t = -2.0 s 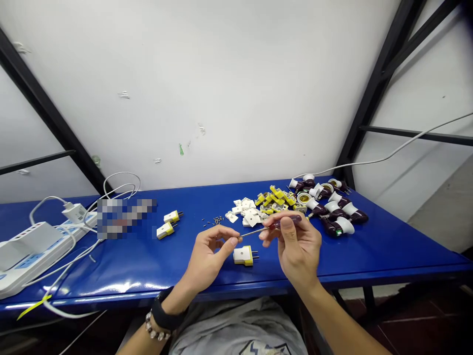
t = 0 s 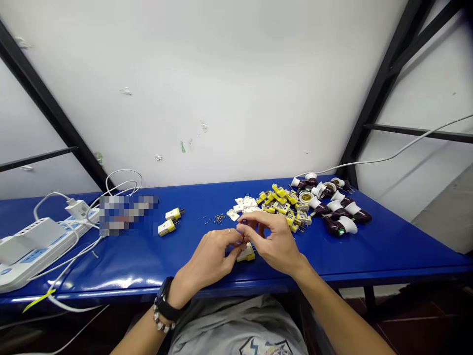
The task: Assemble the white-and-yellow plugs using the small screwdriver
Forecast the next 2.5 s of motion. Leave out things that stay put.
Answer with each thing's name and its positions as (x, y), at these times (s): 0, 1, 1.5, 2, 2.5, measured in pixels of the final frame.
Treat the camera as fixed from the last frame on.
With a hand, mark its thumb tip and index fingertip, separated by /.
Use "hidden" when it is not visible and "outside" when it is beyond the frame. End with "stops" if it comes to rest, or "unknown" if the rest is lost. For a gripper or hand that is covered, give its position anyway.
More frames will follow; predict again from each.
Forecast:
small screwdriver with dark red handle: (245, 225) (245, 223) (244, 222) (244, 223) (300, 204)
white-and-yellow plug: (246, 253) (246, 253) (246, 253) (246, 253) (230, 250)
left hand: (243, 246)/(250, 250) (242, 242)/(249, 247) (239, 243)/(246, 246) (239, 242)/(246, 246) (229, 256)/(238, 250)
right hand: (239, 226)/(235, 225) (239, 225)/(236, 227) (238, 222)/(242, 232) (238, 223)/(240, 232) (290, 200)/(288, 199)

